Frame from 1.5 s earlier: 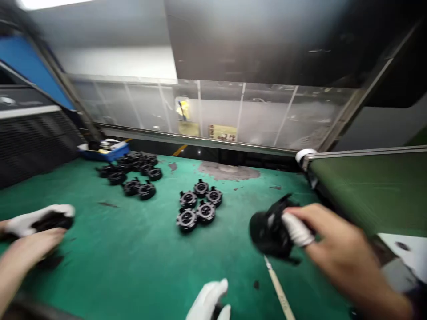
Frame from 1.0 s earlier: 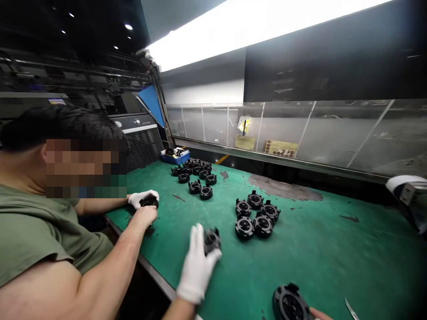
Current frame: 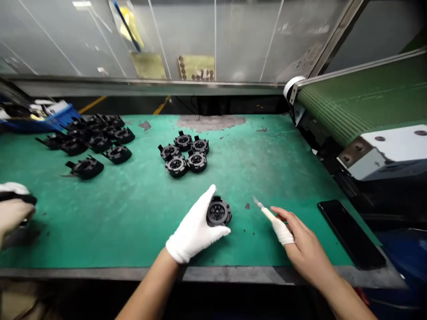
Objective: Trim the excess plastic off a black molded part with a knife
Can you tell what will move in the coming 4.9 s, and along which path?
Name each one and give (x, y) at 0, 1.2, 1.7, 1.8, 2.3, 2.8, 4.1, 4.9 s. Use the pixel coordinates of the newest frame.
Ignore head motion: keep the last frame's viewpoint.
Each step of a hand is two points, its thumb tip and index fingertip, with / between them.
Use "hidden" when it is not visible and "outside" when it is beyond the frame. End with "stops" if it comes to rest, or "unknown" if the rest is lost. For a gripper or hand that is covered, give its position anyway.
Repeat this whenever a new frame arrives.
black round molded part: (218, 213) (211, 226) (214, 226) (214, 230) (200, 239) (203, 235) (202, 243) (203, 244)
slim trimming knife: (270, 215) (255, 224) (250, 199) (271, 182) (231, 228) (249, 187) (227, 245) (228, 243)
left hand: (226, 232)/(212, 191) (207, 235)/(194, 194) (226, 239)/(207, 206) (223, 244)/(210, 205) (215, 259)/(186, 211) (212, 246)/(198, 211) (224, 258)/(200, 217) (225, 262)/(201, 220)
right hand: (283, 231)/(271, 214) (265, 229)/(250, 218) (265, 201)/(252, 194) (277, 190)/(266, 183) (240, 230)/(229, 220) (259, 195)/(248, 190) (248, 254)/(227, 237) (242, 248)/(225, 238)

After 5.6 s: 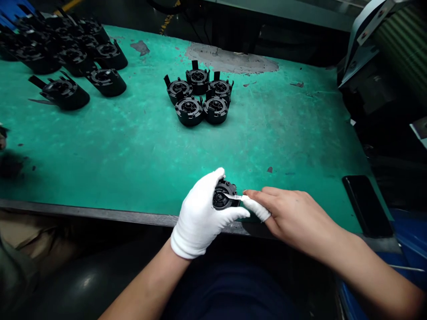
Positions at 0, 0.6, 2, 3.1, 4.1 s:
slim trimming knife: (246, 200) (254, 196) (243, 200) (247, 203) (262, 191)
left hand: (247, 216)/(222, 171) (247, 218)/(228, 170) (246, 212)/(219, 172) (245, 215)/(220, 172) (244, 217)/(230, 196)
right hand: (267, 210)/(244, 195) (264, 207)/(249, 194) (258, 205)/(243, 198) (261, 216)/(246, 213) (272, 203)/(255, 193)

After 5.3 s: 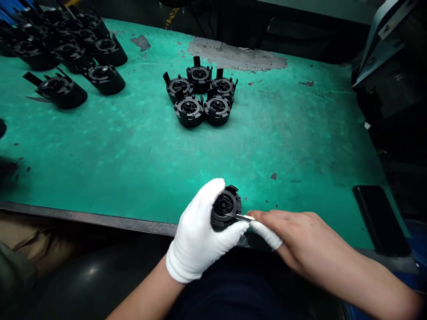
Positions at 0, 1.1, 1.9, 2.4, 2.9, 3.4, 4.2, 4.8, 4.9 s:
black round molded part: (225, 207) (229, 203) (227, 204) (221, 201) stops
slim trimming knife: (252, 220) (258, 205) (249, 219) (254, 197) (249, 208) (246, 217) (243, 205) (248, 205) (252, 222)
left hand: (240, 223)/(222, 184) (242, 221)/(214, 177) (244, 220)/(218, 184) (224, 241)/(193, 199) (235, 222)/(213, 180) (238, 220)/(215, 182) (239, 221)/(214, 190) (241, 217)/(215, 194) (242, 217)/(215, 195)
right hand: (276, 232)/(248, 217) (278, 218)/(252, 196) (269, 240)/(242, 213) (262, 208)/(242, 192) (267, 221)/(242, 205) (265, 237)/(241, 212) (259, 216)/(244, 198) (263, 217)/(248, 202) (268, 228)/(252, 212)

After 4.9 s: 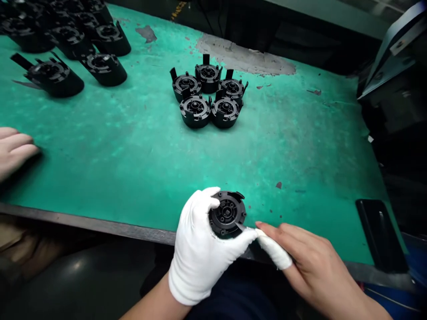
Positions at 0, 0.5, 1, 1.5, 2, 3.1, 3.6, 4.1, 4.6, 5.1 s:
black round molded part: (227, 213) (227, 215) (222, 213) (221, 209) (226, 221) (230, 223) (217, 204) (217, 204) (223, 204) (223, 205)
slim trimming knife: (256, 234) (255, 227) (256, 220) (251, 210) (249, 235) (252, 240) (252, 207) (244, 197) stops
left hand: (247, 229)/(220, 205) (249, 227)/(221, 206) (237, 242)/(229, 192) (228, 237)/(232, 187) (249, 243)/(227, 201) (239, 239)/(229, 186) (233, 220)/(210, 174) (228, 218)/(215, 177) (239, 216)/(216, 181) (233, 212)/(216, 179)
right hand: (274, 242)/(257, 223) (272, 240)/(257, 222) (274, 228)/(255, 216) (269, 215)/(252, 205) (276, 259)/(247, 233) (281, 251)/(250, 237) (265, 217)/(248, 205) (260, 205)/(244, 195) (256, 207)/(242, 195) (253, 204)/(241, 195)

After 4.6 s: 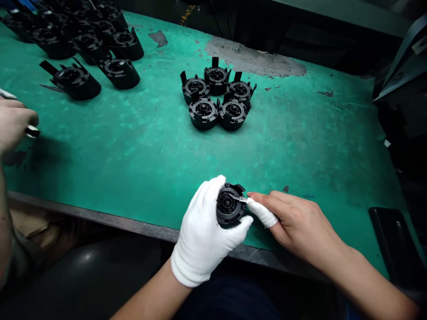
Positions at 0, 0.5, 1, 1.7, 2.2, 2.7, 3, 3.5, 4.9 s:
black round molded part: (230, 204) (230, 205) (222, 209) (223, 211) (213, 213) (213, 207) (212, 209) (206, 204) (208, 212)
slim trimming knife: (249, 202) (248, 199) (246, 225) (243, 222) (246, 242) (196, 291) (220, 264) (281, 225) (244, 220)
left hand: (245, 217)/(224, 181) (239, 212)/(224, 179) (233, 224)/(215, 177) (236, 233)/(226, 178) (225, 223)/(202, 186) (223, 219)/(198, 185) (225, 218)/(199, 187) (190, 211)/(184, 171) (218, 200)/(203, 167)
right hand: (263, 209)/(248, 196) (260, 206)/(248, 196) (267, 239)/(240, 220) (268, 237)/(240, 223) (251, 251)/(241, 257) outside (234, 269)/(210, 290) (286, 232)/(263, 222) (233, 239)/(225, 202)

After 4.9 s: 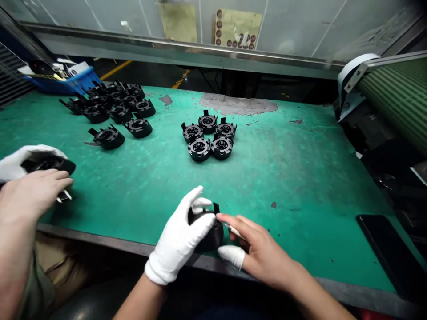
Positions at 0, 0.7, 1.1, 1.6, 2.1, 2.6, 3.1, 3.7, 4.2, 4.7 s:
black round molded part: (207, 228) (218, 270) (224, 269) (224, 273) (229, 306) (211, 275) (207, 276) (207, 275) (204, 279) (204, 285)
slim trimming knife: (236, 233) (237, 281) (237, 277) (241, 280) (261, 291) (236, 284) (232, 276) (231, 276) (229, 272) (228, 276)
left hand: (213, 216)/(202, 191) (215, 269)/(217, 251) (221, 271)/(220, 253) (218, 268)/(222, 253) outside/(200, 253) (217, 273)/(217, 251) (215, 276)/(216, 268) (218, 269)/(215, 272) (215, 272)/(215, 280) (213, 281)/(221, 285)
right hand: (229, 250)/(220, 218) (249, 286)/(233, 303) (246, 279)/(232, 298) (243, 284)/(233, 293) (244, 295)/(230, 276) (247, 290)/(229, 301) (237, 283)/(220, 278) (238, 276)/(224, 296) (236, 269)/(224, 292) (234, 276)/(232, 308)

